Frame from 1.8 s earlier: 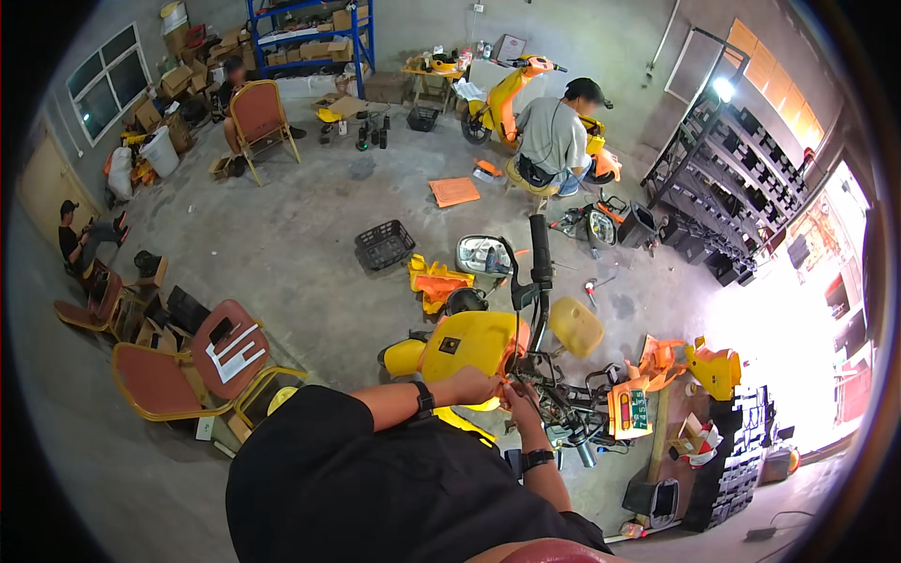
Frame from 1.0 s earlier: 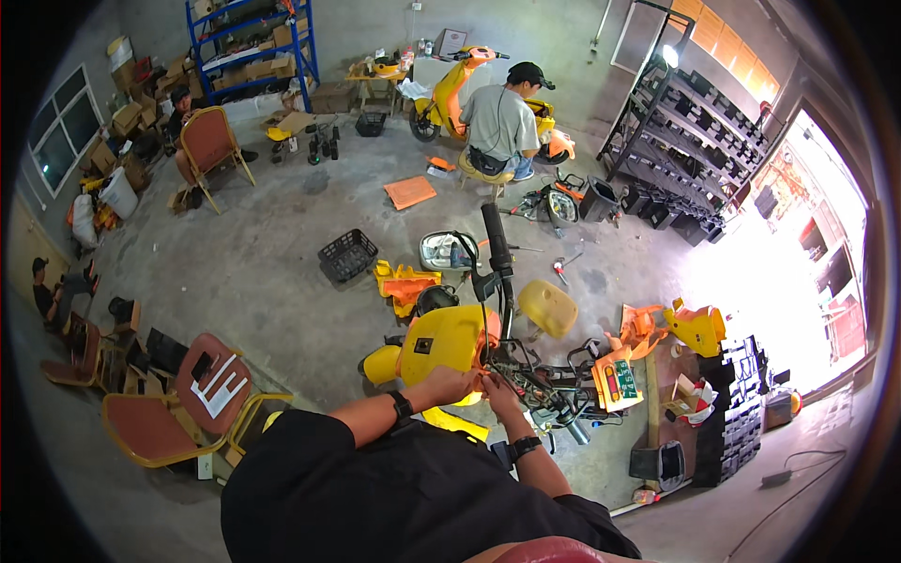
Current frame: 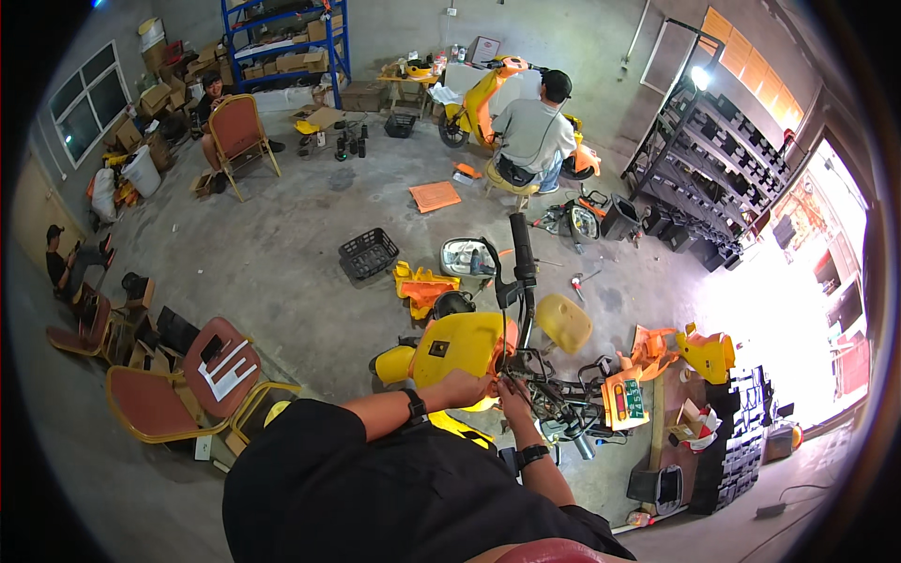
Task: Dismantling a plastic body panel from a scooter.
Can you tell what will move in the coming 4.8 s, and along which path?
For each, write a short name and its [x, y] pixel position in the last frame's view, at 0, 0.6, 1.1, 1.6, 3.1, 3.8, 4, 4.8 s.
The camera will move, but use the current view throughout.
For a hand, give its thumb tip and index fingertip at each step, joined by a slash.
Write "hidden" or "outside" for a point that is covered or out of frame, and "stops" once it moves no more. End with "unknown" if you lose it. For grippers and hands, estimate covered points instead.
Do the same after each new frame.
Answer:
left hand: [489, 389]/[484, 383] [486, 390]/[485, 384] [486, 390]/[484, 384] [489, 391]/[481, 385] [475, 384]/[461, 376] stops
right hand: [500, 384]/[500, 380] [498, 386]/[496, 387] [494, 383]/[494, 390] [491, 390]/[496, 386] [476, 377]/[476, 384] [481, 375]/[477, 380] stops

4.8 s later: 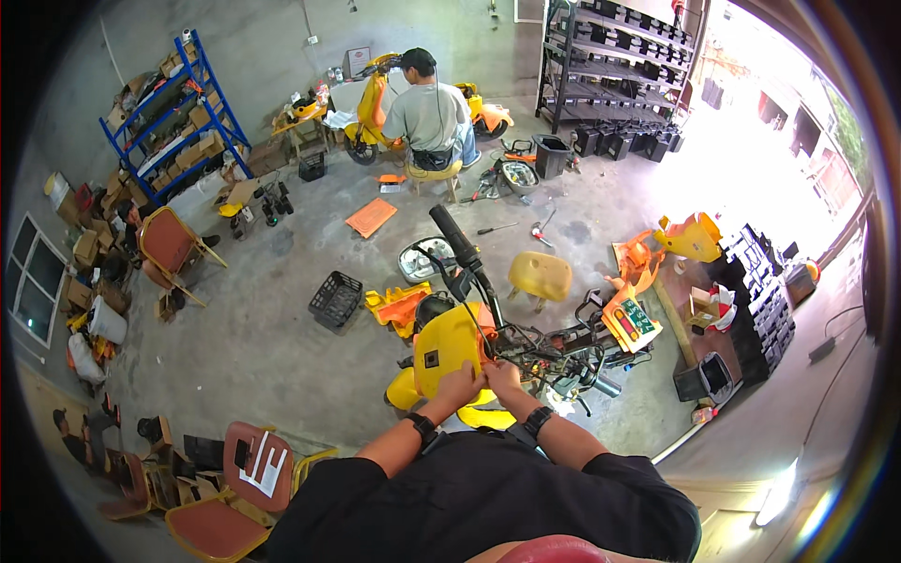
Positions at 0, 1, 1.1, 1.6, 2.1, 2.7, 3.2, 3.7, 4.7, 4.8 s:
yellow plastic scooter front panel: [448, 349] [448, 349] [448, 349] [448, 349] [448, 349] [448, 349] [448, 349] [448, 349] [453, 360] [463, 359]
left hand: [485, 374]/[468, 372] [466, 376]/[476, 394] [464, 383]/[472, 395] [409, 411]/[414, 410] [397, 412]/[401, 412] [391, 352]/[393, 354] [412, 295]/[415, 300] [406, 339]/[410, 341] [470, 361]/[444, 342] [475, 364]/[458, 345]
right hand: [487, 366]/[485, 371] [465, 398]/[467, 397] [467, 398]/[468, 395] [552, 338]/[548, 336] [575, 343]/[573, 342] [586, 344]/[587, 343] [594, 350]/[594, 349] [593, 350]/[592, 349] [523, 391]/[514, 388] [507, 396]/[504, 396]

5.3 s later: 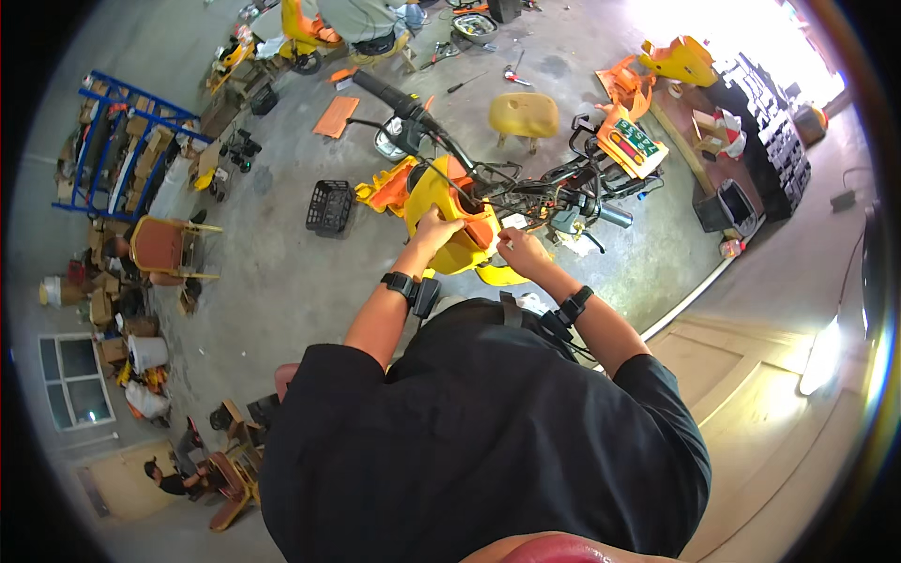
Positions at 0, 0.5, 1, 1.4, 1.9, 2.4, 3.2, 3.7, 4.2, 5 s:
yellow plastic scooter front panel: [445, 220] [439, 217] [441, 222] [456, 221] [451, 229] [451, 229] [445, 228] [429, 230] [402, 237] [414, 237]
left hand: [461, 220]/[453, 208] [463, 222]/[452, 208] [454, 180]/[441, 164] [477, 176]/[484, 174] [465, 182]/[472, 175] [469, 198]/[482, 181] [464, 200]/[482, 190] [442, 208]/[457, 200] [416, 204]/[436, 201] [418, 217]/[425, 213]
right hand: [501, 245]/[503, 237] [474, 249]/[477, 239] [473, 244]/[485, 242] [483, 244]/[499, 244] [485, 239]/[501, 241] [490, 240]/[506, 239] [481, 240]/[495, 246] [448, 256]/[463, 266] [415, 255]/[432, 264] [417, 277]/[433, 278]

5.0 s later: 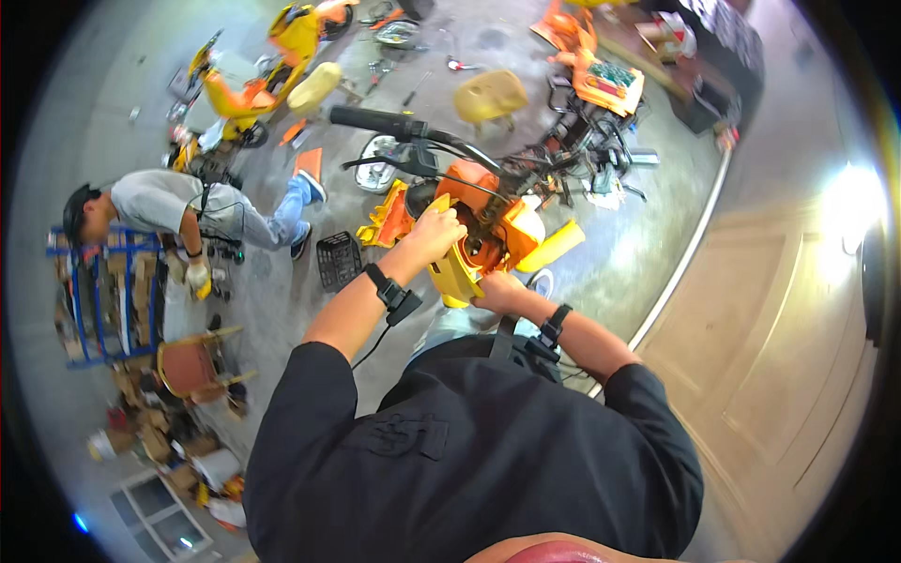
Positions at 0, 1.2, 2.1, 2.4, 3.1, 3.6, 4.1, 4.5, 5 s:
yellow plastic scooter front panel: [450, 263] [393, 301] [373, 342] [386, 381] [455, 426] [455, 433] [457, 435] [447, 426] [428, 416]
left hand: [447, 241]/[452, 235] [390, 278]/[394, 275] [376, 369]/[367, 351] [382, 452]/[365, 425] [467, 519]/[445, 497] [474, 531]/[449, 510] [466, 525]/[438, 502] [470, 517]/[438, 492] [460, 517]/[422, 493]
right hand: [473, 300]/[487, 294] [396, 308]/[403, 303] [501, 284]/[495, 286] [507, 288]/[518, 307] [581, 281]/[585, 284] [587, 270]/[592, 272] [600, 280]/[607, 283] [574, 263]/[581, 265] [543, 257]/[552, 259]

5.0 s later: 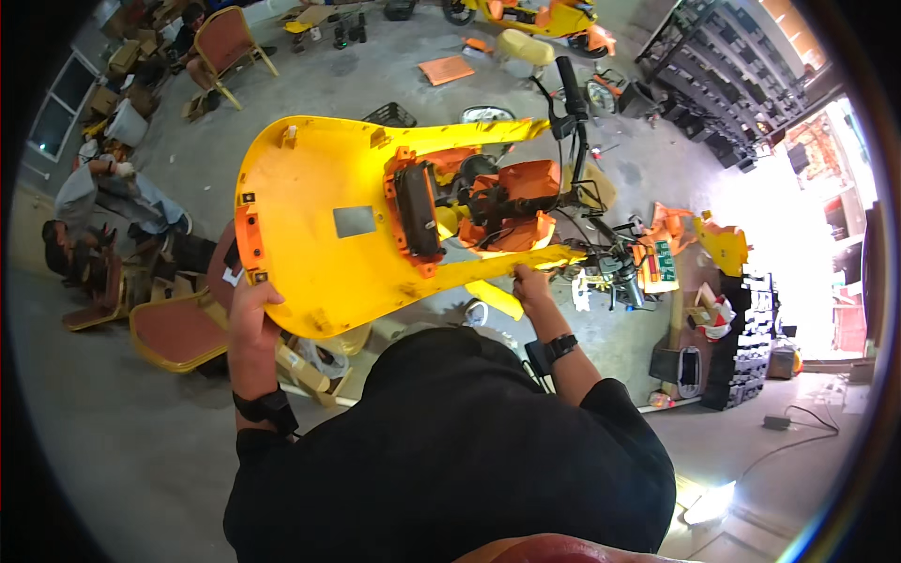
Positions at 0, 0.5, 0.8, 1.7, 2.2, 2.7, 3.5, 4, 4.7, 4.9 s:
yellow plastic scooter front panel: [353, 222] [433, 189] [429, 200] [422, 201] [418, 197] [416, 193] [419, 199] [418, 199] [421, 193] [418, 190]
left hand: [281, 295]/[286, 243] [364, 241]/[373, 203] [362, 238]/[372, 207] [351, 227]/[364, 216] [357, 225]/[371, 211] [367, 229]/[382, 211] [358, 232]/[372, 217] [356, 231]/[368, 218] [346, 221]/[361, 208] [329, 210]/[347, 194]
right hand: [518, 266]/[521, 274] [568, 257]/[566, 264] [564, 265]/[561, 273] [553, 276]/[548, 282] [515, 220]/[507, 217] [491, 181]/[487, 185] [609, 222]/[601, 212] [651, 259]/[651, 261] [635, 279]/[636, 293] [633, 279]/[634, 293]

